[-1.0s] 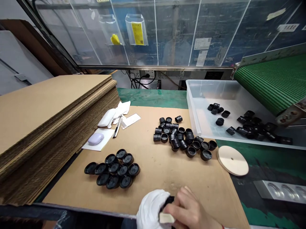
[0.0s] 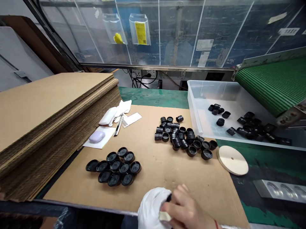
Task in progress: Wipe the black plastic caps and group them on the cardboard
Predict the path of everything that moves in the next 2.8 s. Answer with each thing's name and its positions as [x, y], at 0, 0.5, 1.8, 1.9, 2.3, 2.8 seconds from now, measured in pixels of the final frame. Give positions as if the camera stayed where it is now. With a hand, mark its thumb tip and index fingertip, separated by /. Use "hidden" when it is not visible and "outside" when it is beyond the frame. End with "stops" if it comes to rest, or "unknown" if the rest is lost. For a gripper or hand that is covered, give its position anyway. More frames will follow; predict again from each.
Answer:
cream wedge-shaped wiping pad: [165, 216] [170, 216] [166, 207] [184, 192] [174, 199] [169, 204]
black plastic cap: [169, 200] [170, 201] [165, 211] [167, 206] [163, 206] [163, 208]
left hand: [169, 205]/[169, 198] [168, 203]/[169, 199] [160, 204]/[167, 199] [157, 206]/[165, 196] [156, 205]/[158, 195] [162, 205]/[160, 198]
right hand: [172, 214]/[168, 211] [175, 214]/[170, 212] [173, 204]/[166, 206] [185, 196]/[180, 199] [175, 203]/[170, 197] [166, 207]/[160, 205]

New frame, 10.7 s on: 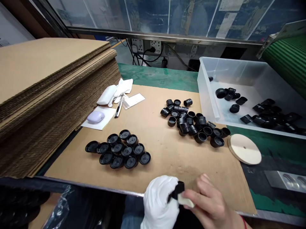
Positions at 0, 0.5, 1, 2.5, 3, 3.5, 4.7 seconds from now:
cream wedge-shaped wiping pad: [185, 201] [169, 206] [182, 206] [185, 199] [171, 212] [173, 209] [182, 197]
black plastic cap: hidden hidden [176, 189] [173, 190] [173, 189] [172, 188] [169, 190]
right hand: [188, 198]/[181, 196] [179, 202]/[171, 202] [183, 202]/[175, 200] [188, 198]/[182, 192] [179, 207]/[172, 206] [175, 208]/[168, 205] [181, 196]/[173, 194]

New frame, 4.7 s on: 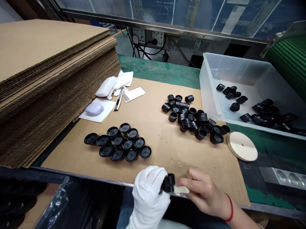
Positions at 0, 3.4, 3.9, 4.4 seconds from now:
cream wedge-shaped wiping pad: [181, 190] [220, 163] stops
black plastic cap: [168, 183] [149, 143] stops
black plastic cap: hidden hidden [193, 194] [177, 178]
black plastic cap: hidden [247, 158] [247, 158] [233, 153]

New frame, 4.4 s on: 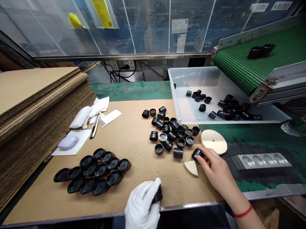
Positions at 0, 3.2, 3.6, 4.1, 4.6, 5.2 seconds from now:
cream wedge-shaped wiping pad: [191, 167] [174, 215] [180, 188] [168, 192] [158, 196] [160, 198]
black plastic cap: [157, 194] hidden [158, 200] [159, 197] [155, 202] [155, 204]
right hand: [201, 156]/[198, 147] [178, 227]/[170, 215] [180, 193]/[176, 187] [172, 194]/[165, 190] [165, 193]/[157, 194] [160, 197]/[155, 197]

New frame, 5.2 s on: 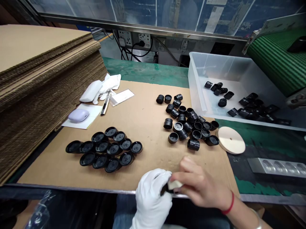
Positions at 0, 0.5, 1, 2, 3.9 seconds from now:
cream wedge-shaped wiping pad: [175, 185] [167, 188] [185, 173] [168, 196] [195, 162]
black plastic cap: [166, 189] [169, 187] [172, 185] [171, 179] hidden
left hand: [166, 181]/[169, 176] [165, 182]/[169, 175] [162, 182]/[169, 174] [170, 183]/[169, 176] [174, 180]/[174, 173]
right hand: [175, 184]/[168, 183] [177, 185]/[170, 184] [183, 180]/[178, 179] [175, 198]/[167, 196] outside

